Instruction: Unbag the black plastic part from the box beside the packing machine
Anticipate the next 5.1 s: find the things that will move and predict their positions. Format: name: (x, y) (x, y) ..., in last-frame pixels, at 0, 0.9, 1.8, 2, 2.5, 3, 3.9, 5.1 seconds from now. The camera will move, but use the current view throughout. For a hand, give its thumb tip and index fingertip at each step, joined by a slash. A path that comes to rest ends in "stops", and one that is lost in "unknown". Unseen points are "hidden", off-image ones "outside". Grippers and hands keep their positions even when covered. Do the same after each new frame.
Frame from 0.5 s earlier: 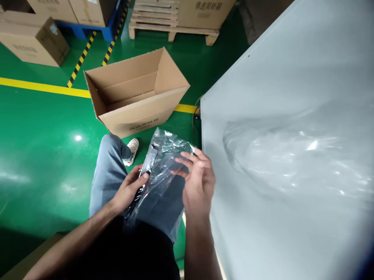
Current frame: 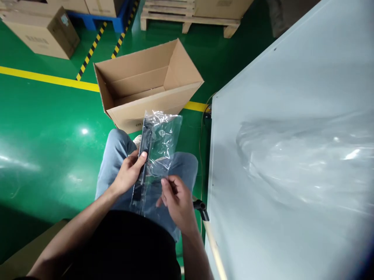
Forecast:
black plastic part: (143, 159) (138, 155) (145, 180) (141, 180) (146, 189) (157, 187) (159, 191) (146, 147)
clear plastic bag: (157, 156) (152, 151) (161, 182) (158, 179) (154, 197) (165, 189) (162, 195) (157, 149)
left hand: (147, 150)/(150, 154) (140, 143)/(145, 146) (148, 176)/(152, 178) (149, 175)/(152, 173) (147, 186)/(153, 191) (164, 193)/(168, 168) (162, 167)/(160, 168) (154, 149)/(148, 151)
right hand: (161, 177)/(161, 186) (164, 180)/(161, 179) (211, 165)/(194, 171) (208, 167)/(221, 153) (184, 173)/(189, 159) (177, 182)/(186, 181) (183, 193)/(188, 185) (158, 175)/(161, 174)

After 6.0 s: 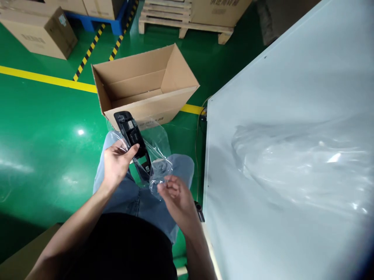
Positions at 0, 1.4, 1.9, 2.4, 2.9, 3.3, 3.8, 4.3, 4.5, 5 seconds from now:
black plastic part: (134, 143) (134, 143) (137, 144) (137, 143) (141, 139) (143, 137) (142, 141) (143, 173) (145, 177) (146, 175)
clear plastic bag: (146, 152) (149, 148) (147, 147) (147, 144) (150, 144) (151, 142) (154, 152) (160, 181) (160, 182) (161, 172)
left hand: (140, 143)/(137, 143) (142, 145)/(137, 149) (145, 148)/(139, 152) (146, 147)/(139, 153) (152, 140)/(147, 137) (152, 138)/(148, 135) (147, 137)/(143, 132) (148, 162)/(146, 152) (151, 171)/(149, 150) (149, 168)/(149, 144)
right hand: (161, 180)/(164, 177) (157, 176)/(154, 172) (156, 171)/(154, 170) (154, 171)/(152, 168) (148, 179)/(143, 182) (148, 183)/(143, 172) (175, 170)/(176, 165) (187, 168)/(179, 166) (200, 170)/(187, 163) (203, 154)/(196, 150)

